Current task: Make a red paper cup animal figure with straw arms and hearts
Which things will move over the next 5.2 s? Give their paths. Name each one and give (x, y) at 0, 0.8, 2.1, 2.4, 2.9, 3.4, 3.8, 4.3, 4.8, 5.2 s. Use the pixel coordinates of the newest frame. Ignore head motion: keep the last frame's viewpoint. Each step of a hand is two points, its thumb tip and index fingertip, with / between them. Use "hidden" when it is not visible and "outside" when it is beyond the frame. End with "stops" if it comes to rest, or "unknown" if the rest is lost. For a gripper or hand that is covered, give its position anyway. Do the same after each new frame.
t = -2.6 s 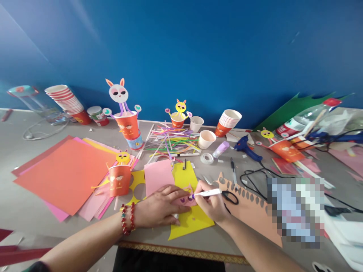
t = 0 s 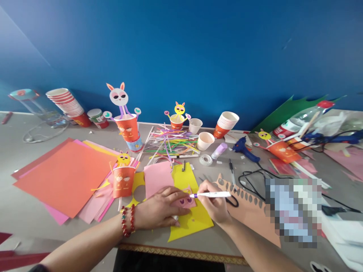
white marker with purple tip: (212, 195) (212, 217) (224, 190) (204, 175) (203, 159) stops
white marker cap: (175, 218) (174, 214) hidden hidden hidden (188, 158) stops
black-handled scissors: (225, 199) (225, 199) (225, 199) (225, 199) (218, 196) (218, 193) (222, 189) (200, 185) (191, 183) (200, 182)
pink paper sheet with purple hearts: (161, 184) (161, 184) (161, 184) (161, 184) (161, 184) (161, 184) (171, 195) (166, 191) (168, 191) (174, 190)
left hand: (183, 227)/(193, 212) (184, 219)/(190, 211) (201, 195)/(200, 192) (185, 177)/(184, 176) (193, 160)/(194, 158) (191, 185)/(191, 186) (178, 191)/(181, 190) (174, 211)/(180, 192) (175, 211)/(181, 193) (173, 203)/(178, 188)
right hand: (198, 192)/(201, 199) (194, 208)/(196, 216) (206, 179)/(204, 186) (227, 174)/(217, 175) (225, 197)/(222, 196) (226, 201)/(225, 197) (227, 196)/(228, 198) (200, 190)/(201, 188) (194, 191)/(193, 182) (199, 190)/(199, 178)

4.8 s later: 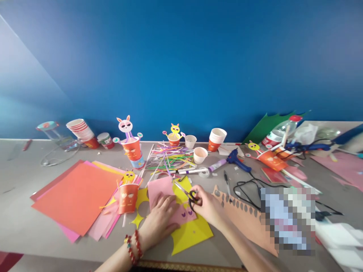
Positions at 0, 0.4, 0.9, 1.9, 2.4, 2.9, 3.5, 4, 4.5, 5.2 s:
black-handled scissors: (189, 196) (196, 193) (208, 184) (200, 213) (196, 214) (196, 216) (196, 215) (196, 216) (198, 218) (200, 221)
pink paper sheet with purple hearts: (168, 204) (172, 202) (185, 192) (171, 189) (166, 189) stops
left hand: (176, 225)/(181, 206) (173, 216)/(177, 200) (178, 202)/(189, 208) (175, 194)/(176, 184) (177, 196)/(179, 191) (177, 196)/(181, 194) (177, 196)/(180, 194) (176, 197)/(179, 195) (177, 198)/(180, 193) (176, 198)/(179, 196)
right hand: (193, 204)/(191, 195) (196, 201)/(195, 190) (195, 193)/(201, 180) (205, 231)/(197, 223) (201, 227)/(193, 229) (199, 225)/(196, 230) (200, 225)/(194, 230) (200, 226)/(196, 231) (202, 230)/(199, 234) (204, 234)/(202, 238)

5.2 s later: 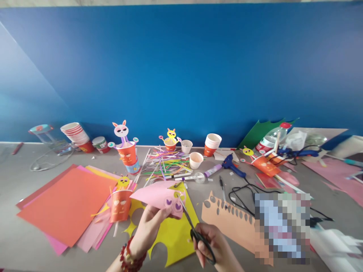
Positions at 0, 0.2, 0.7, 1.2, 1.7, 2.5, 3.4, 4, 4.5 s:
black-handled scissors: (193, 229) (194, 231) (195, 231) (196, 233) (196, 234) (198, 238) (199, 240) (194, 237) (194, 238)
pink paper sheet with purple hearts: (161, 197) (162, 198) (165, 197) (167, 196) (169, 197) (171, 200) (174, 203) (178, 202) (182, 204)
left hand: (170, 205)/(173, 203) (169, 205)/(172, 203) (170, 203)/(173, 203) (168, 201)/(174, 202) (169, 200)/(175, 199) (171, 199)/(175, 204) (173, 198)/(168, 208) (174, 206)/(176, 217) (179, 210)/(181, 223)
right hand: (197, 243)/(196, 247) (198, 243)/(198, 247) (200, 247)/(201, 248) (197, 247)/(202, 250) (194, 249)/(204, 251) (194, 252)/(208, 254) (196, 255)/(210, 258) (190, 254)/(201, 254) (201, 256)/(198, 258)

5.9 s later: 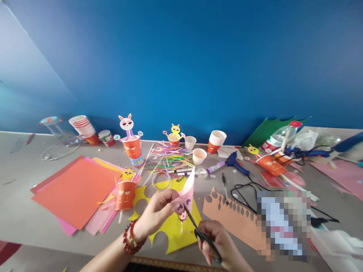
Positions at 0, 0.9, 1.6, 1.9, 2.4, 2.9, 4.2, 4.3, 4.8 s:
pink paper sheet with purple hearts: (187, 196) (188, 196) (194, 199) (195, 200) (196, 204) (196, 205) (196, 207) stops
left hand: (182, 200)/(181, 211) (181, 200)/(180, 207) (186, 205)/(183, 215) (187, 206)/(182, 215) (187, 206)/(182, 215) (186, 206)/(182, 214) (185, 203)/(182, 211) stops
right hand: (196, 244)/(203, 245) (198, 244)/(199, 245) (203, 250)/(199, 243) (202, 248)/(202, 242) (198, 244)/(200, 242) stops

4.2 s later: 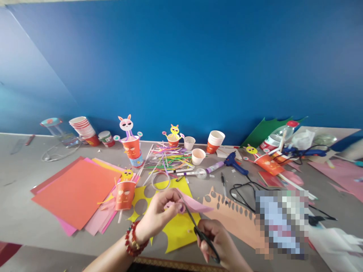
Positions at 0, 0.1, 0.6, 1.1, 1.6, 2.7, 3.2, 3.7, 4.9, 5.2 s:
pink paper sheet with purple hearts: (194, 206) (194, 206) (192, 207) (180, 202) (168, 190) stops

